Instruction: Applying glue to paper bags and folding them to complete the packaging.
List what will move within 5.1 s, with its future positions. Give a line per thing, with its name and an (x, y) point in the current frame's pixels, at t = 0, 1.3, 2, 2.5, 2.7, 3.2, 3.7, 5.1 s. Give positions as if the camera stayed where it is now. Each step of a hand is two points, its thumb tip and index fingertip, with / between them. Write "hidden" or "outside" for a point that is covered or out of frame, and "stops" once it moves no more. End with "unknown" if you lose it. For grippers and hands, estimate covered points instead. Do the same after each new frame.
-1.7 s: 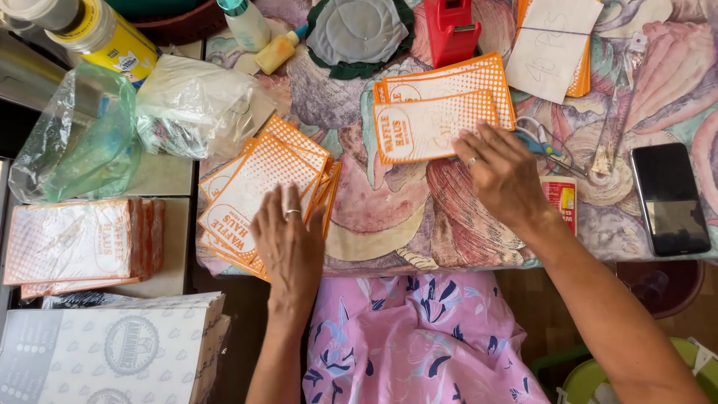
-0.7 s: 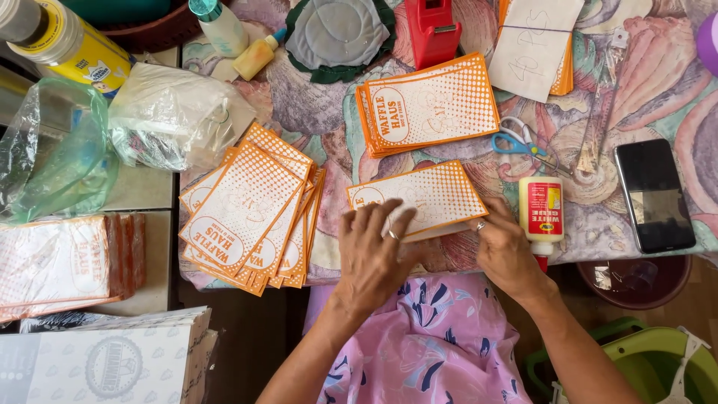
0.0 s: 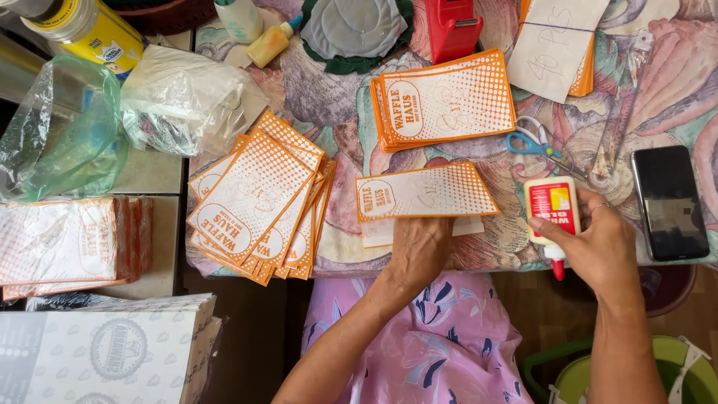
white glue bottle with red cap: (553, 215) (545, 199) (466, 234) (438, 230) (532, 203) stops
orange and white Waffle Haus paper bag: (424, 202) (417, 199) (417, 183) (415, 177) (419, 199) stops
left hand: (435, 220)/(449, 203) (462, 219)/(448, 167) (451, 185)/(437, 206) (442, 176)/(435, 205) (459, 251)/(457, 246) (387, 249)/(390, 242) (386, 245)/(390, 237) (351, 225)/(342, 185)
right hand: (536, 222)/(568, 192) (537, 210)/(563, 201) (465, 247)/(489, 231) (443, 239)/(466, 217) (552, 197)/(550, 186) (513, 212)/(518, 207) (482, 225)/(464, 224) (477, 232)/(463, 168)

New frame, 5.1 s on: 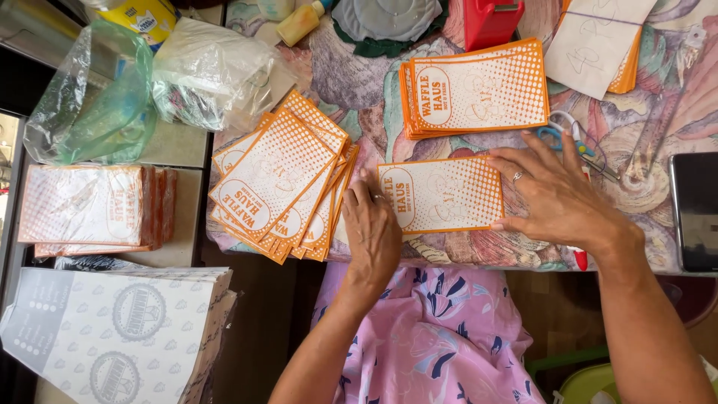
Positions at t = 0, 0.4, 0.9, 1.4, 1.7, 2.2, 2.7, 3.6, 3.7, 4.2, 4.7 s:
white glue bottle with red cap: (578, 249) (578, 249) (578, 249) (578, 249) (578, 249) (571, 200) (607, 175) (584, 179) (584, 193) (551, 220) (447, 225)
orange and white Waffle Haus paper bag: (441, 195) (445, 227) (280, 178) (286, 179) stops
orange and white Waffle Haus paper bag: (479, 88) (479, 89) (445, 194) stops
left hand: (370, 211)/(364, 171) (438, 262)/(457, 228) (273, 167)/(258, 142) (436, 217)/(432, 220) (433, 217)/(427, 218) (475, 211)/(477, 199) (482, 206)/(469, 171) (481, 205)/(461, 182) (482, 207)/(463, 179) (470, 189)/(452, 197) (472, 176)/(467, 196)
right hand: (498, 227)/(489, 161) (494, 133)/(491, 124) (478, 227)/(455, 214) (503, 214)/(498, 194) (539, 220)/(515, 211) (557, 210)/(585, 178) (587, 185)/(613, 161) (559, 189)/(595, 186) (563, 203)/(598, 197) (536, 229)/(568, 219) (438, 237)/(463, 221)

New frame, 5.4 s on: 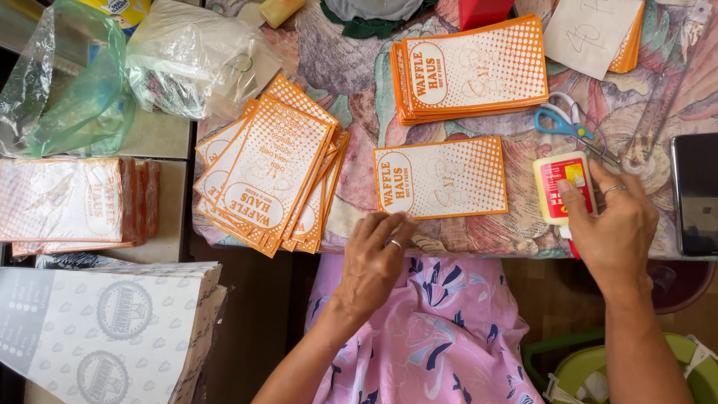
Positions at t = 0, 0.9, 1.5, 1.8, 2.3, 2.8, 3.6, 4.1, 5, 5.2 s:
white glue bottle with red cap: (565, 193) (568, 193) (568, 193) (568, 193) (568, 193) (568, 193) (568, 193) (568, 192) (571, 137) (577, 150)
orange and white Waffle Haus paper bag: (441, 178) (440, 179) (439, 182) (439, 180) (332, 170) (281, 156) stops
orange and white Waffle Haus paper bag: (476, 65) (476, 65) (476, 65) (473, 65) (466, 132) (442, 182) (447, 184) (449, 183) (441, 174) (441, 176)
left hand: (404, 230)/(413, 222) (444, 211)/(443, 200) (363, 186)/(364, 147) (474, 230)/(446, 171) (277, 203)/(296, 194) (407, 218)/(411, 204) (455, 227)/(445, 198) (480, 198)/(467, 204) (484, 203)/(473, 147) (485, 203)/(474, 148)
right hand: (566, 186)/(599, 160) (499, 215)/(490, 136) (498, 216)/(488, 140) (484, 121)/(482, 82) (495, 161)/(474, 157) (449, 214)/(435, 211) (514, 217)/(486, 199) (555, 206)/(592, 165) (550, 149)/(590, 140) (558, 164)/(598, 151)

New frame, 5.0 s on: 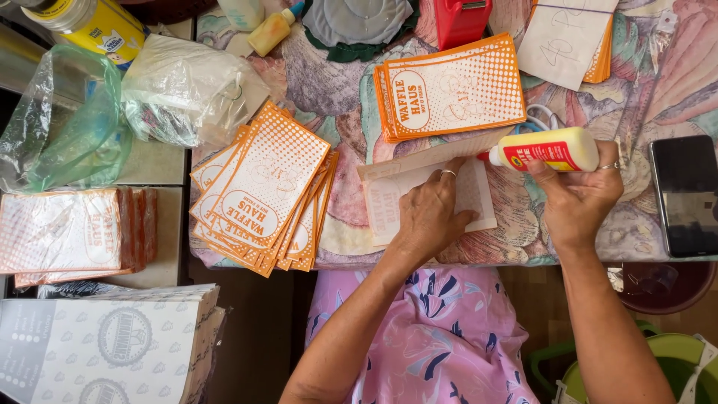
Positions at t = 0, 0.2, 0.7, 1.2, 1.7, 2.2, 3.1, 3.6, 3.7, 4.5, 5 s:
white glue bottle with red cap: (545, 151) (550, 163) (564, 207) (438, 235) (548, 201) (542, 193) stops
orange and white Waffle Haus paper bag: (429, 187) (429, 190) (425, 193) (427, 176) (434, 198) stops
left hand: (472, 214)/(459, 160) (474, 214)/(460, 161) (465, 210)/(459, 160) (450, 188)/(459, 170) (466, 271)/(460, 269) (398, 245)/(404, 238) (391, 245)/(401, 237) (392, 244)/(401, 237) (391, 245)/(401, 237) (493, 211)/(476, 163) (380, 206)/(387, 168)
right hand: (531, 160)/(569, 150) (540, 174)/(577, 160) (553, 221)/(586, 208) (436, 247)/(461, 229) (571, 197)/(571, 187) (496, 227)/(487, 223) (489, 221)/(481, 222) (494, 230)/(476, 162) (492, 231)/(477, 165) (497, 227)/(482, 171) (492, 232)/(476, 162)

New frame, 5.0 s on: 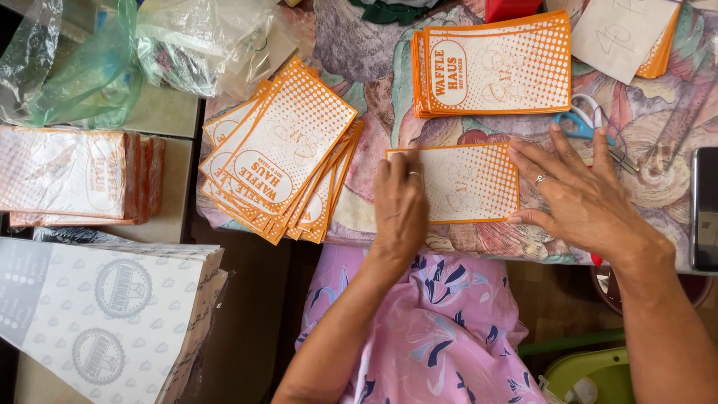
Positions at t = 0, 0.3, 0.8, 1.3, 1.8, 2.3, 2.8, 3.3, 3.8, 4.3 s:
white glue bottle with red cap: (636, 175) (636, 175) (636, 175) (636, 175) (636, 175) (636, 175) (601, 198) (635, 172) (626, 145) (617, 203)
orange and white Waffle Haus paper bag: (453, 184) (452, 185) (455, 214) (285, 151) stops
orange and white Waffle Haus paper bag: (497, 64) (497, 64) (494, 68) (510, 104) (475, 175) (479, 186) (467, 178) (465, 159) stops
left hand: (400, 184)/(413, 144) (373, 184)/(377, 147) (427, 252)/(465, 214) (263, 144)/(236, 107) (457, 194)/(450, 198) (476, 234)/(480, 229) (457, 211)/(490, 185) (493, 189)/(492, 153) (497, 194)/(496, 150) (498, 196)/(498, 150)
right hand: (515, 224)/(510, 148) (520, 220)/(510, 148) (505, 124)/(512, 88) (533, 125)/(532, 139) (486, 211)/(506, 185) (500, 209)/(497, 209) (579, 197)/(632, 164) (604, 185)/(650, 169) (585, 153)/(633, 151) (588, 213)/(623, 205)

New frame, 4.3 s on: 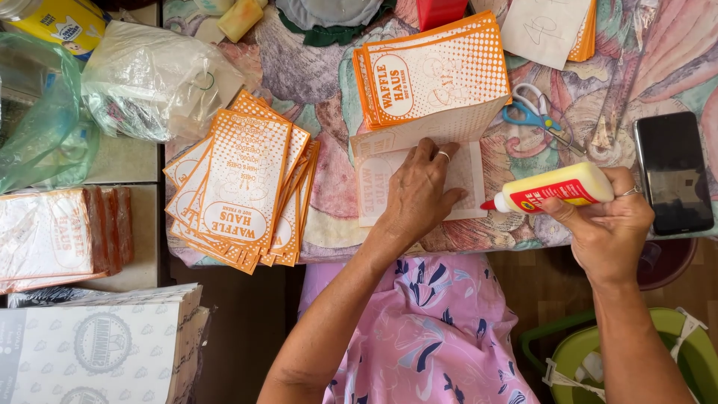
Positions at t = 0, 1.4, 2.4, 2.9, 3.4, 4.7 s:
white glue bottle with red cap: (553, 190) (485, 195) (543, 171) stops
orange and white Waffle Haus paper bag: (422, 163) (423, 144) (420, 184) stops
left hand: (462, 193)/(454, 149) (452, 159)/(442, 173) (376, 227)/(387, 221) (372, 229)/(386, 221) (377, 226)/(387, 224) (429, 207)/(383, 158)
right hand: (546, 197)/(577, 185) (504, 197)/(526, 168) (491, 214)/(473, 211) (488, 216)/(474, 214) (488, 217)/(472, 153) (476, 213)/(470, 160)

